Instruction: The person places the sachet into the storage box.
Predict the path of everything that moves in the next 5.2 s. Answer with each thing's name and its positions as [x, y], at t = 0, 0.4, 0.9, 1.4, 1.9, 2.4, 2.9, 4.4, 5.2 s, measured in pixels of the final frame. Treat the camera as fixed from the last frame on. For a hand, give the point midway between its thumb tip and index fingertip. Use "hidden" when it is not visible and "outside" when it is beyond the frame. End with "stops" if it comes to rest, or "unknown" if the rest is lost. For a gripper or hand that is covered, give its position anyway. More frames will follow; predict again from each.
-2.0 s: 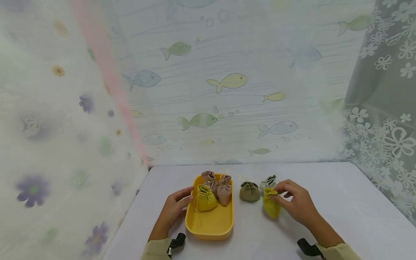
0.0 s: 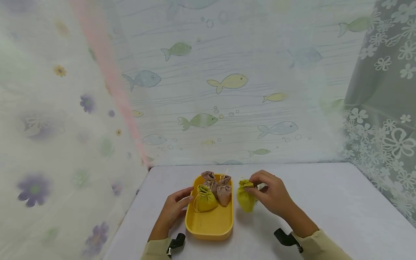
yellow drawstring sachet: [246, 196] [238, 197] [229, 200] [224, 201] [223, 205] [223, 208] stops
right hand: [244, 188] [237, 188] [227, 190] [221, 191] [219, 195] [220, 198] [220, 198] [244, 186] [243, 191]

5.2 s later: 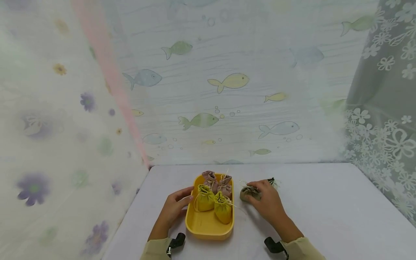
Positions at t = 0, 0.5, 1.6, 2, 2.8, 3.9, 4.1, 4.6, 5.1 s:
olive green drawstring sachet: [249, 193] [248, 195] [250, 193] [253, 191] [250, 192] [231, 200] [225, 203] [214, 210] [202, 218]
right hand: [244, 191] [247, 192] [251, 184] [253, 182] [249, 182] [229, 189] [222, 192] [211, 198] [198, 204]

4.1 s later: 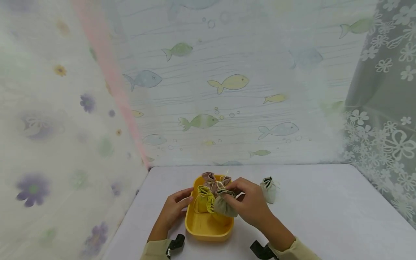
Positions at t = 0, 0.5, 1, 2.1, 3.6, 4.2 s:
olive green drawstring sachet: [224, 204] [213, 211] [201, 219] [197, 222] stops
right hand: [221, 193] [211, 199] [197, 205] [196, 213] [241, 185] [258, 180]

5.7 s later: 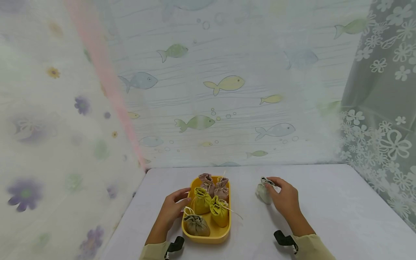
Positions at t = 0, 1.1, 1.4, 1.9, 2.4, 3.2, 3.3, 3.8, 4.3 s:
pale gray drawstring sachet: [263, 192] [264, 194] [262, 196] [260, 193] [257, 193] [241, 201] [238, 203] [226, 212] [219, 221]
right hand: [264, 181] [264, 181] [263, 181] [260, 180] [257, 178] [242, 184] [239, 187] [225, 197] [216, 213]

